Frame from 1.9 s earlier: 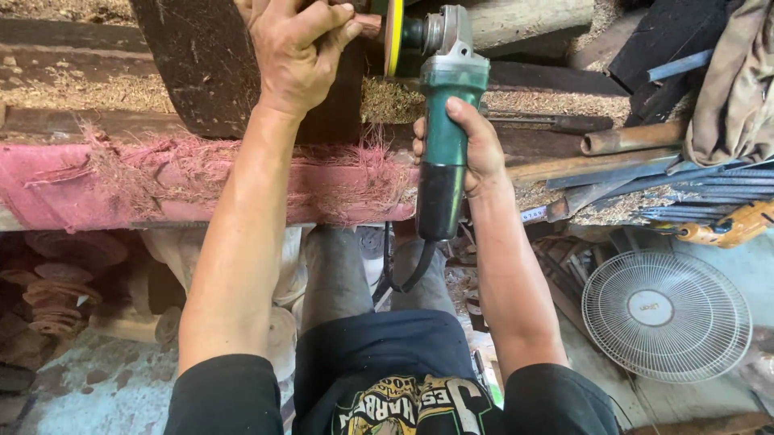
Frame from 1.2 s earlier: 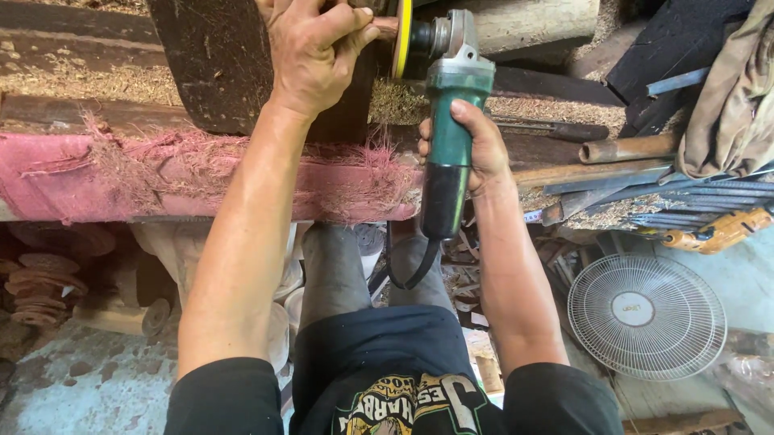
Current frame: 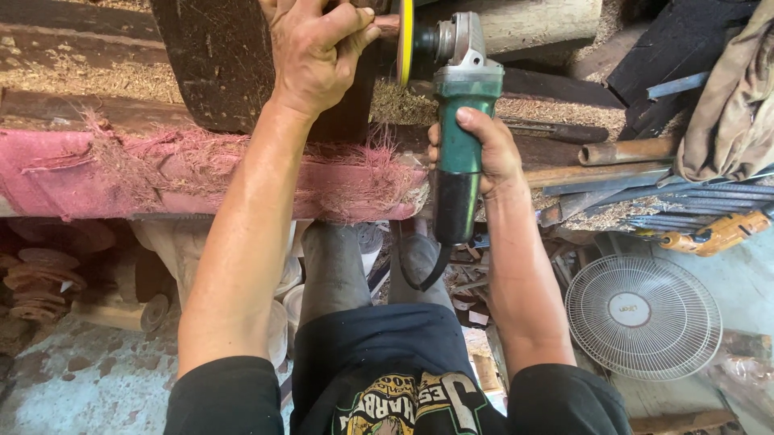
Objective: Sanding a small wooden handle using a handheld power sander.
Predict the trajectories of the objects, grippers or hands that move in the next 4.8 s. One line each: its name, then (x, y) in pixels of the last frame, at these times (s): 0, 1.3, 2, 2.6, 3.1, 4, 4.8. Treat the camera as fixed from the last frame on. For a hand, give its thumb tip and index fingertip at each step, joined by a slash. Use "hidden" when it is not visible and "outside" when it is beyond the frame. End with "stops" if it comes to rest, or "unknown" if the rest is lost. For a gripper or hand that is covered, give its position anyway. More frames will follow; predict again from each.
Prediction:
green power sander with yellow disc: (464, 111) (462, 116) (459, 108) (490, 148) (510, 238) (476, 279) (471, 281)
small reddish-brown wooden handle: (377, 24) (376, 28) (376, 33) (370, 57) (423, 235) (423, 286) (423, 273)
left hand: (374, 30)/(363, 28) (372, 36)/(362, 29) (371, 41)/(364, 32) (375, 66)/(359, 34) (413, 244)/(425, 227) (423, 286)/(420, 283) (420, 281)/(419, 273)
right hand: (463, 112)/(450, 114) (456, 119)/(446, 115) (458, 105)/(442, 107) (491, 154)/(465, 150) (522, 259)/(479, 237) (485, 296)/(450, 264) (476, 295)/(437, 281)

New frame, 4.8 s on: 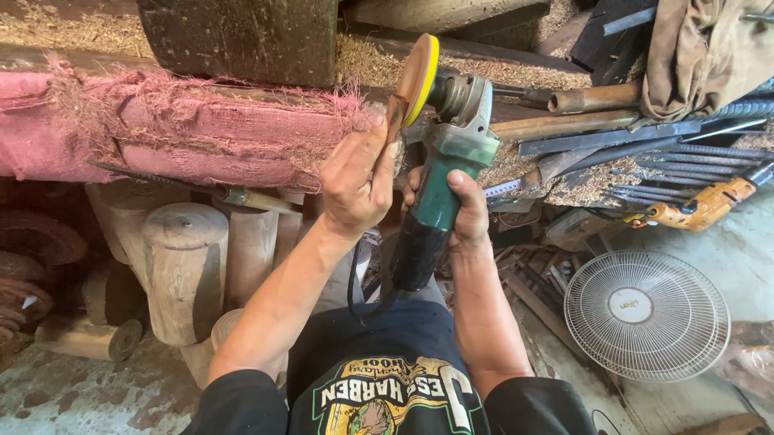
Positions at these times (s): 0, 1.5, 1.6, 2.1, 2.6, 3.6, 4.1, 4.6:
small reddish-brown wooden handle: (391, 124) (356, 140) (353, 138) (377, 137) (376, 138) (369, 146) (381, 150) (374, 148)
left hand: (390, 144)/(385, 114) (361, 162)/(353, 122) (359, 158)/(353, 126) (379, 154)/(368, 132) (370, 159)/(364, 133) (367, 168)/(361, 146) (364, 166)/(389, 184) (365, 163)/(386, 182)
right hand: (457, 176)/(416, 180) (465, 189)/(423, 168) (464, 188)/(422, 169) (452, 187)/(414, 169) (443, 190)/(417, 165) (466, 195)/(431, 167) (452, 198)/(419, 167) (447, 197)/(418, 165)

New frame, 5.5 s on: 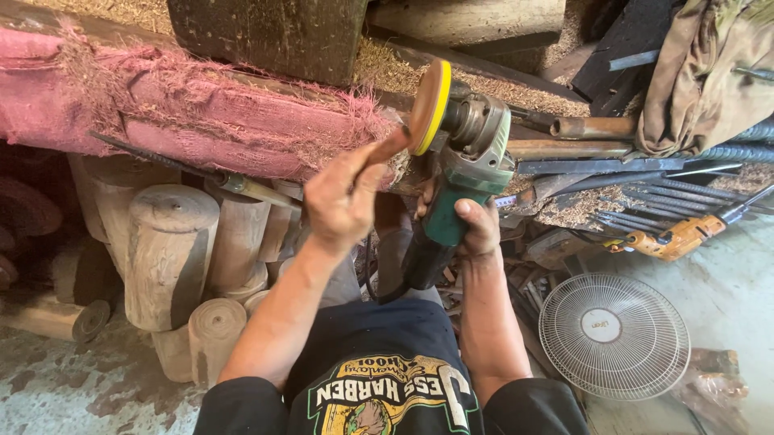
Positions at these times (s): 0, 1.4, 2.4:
green power sander with yellow disc: (466, 185) (459, 193) (370, 73)
left hand: (382, 166)/(375, 145) (362, 176)/(371, 161) (344, 172)/(354, 174)
right hand: (461, 207)/(440, 175) (460, 217)/(435, 183) (380, 104)/(355, 73)

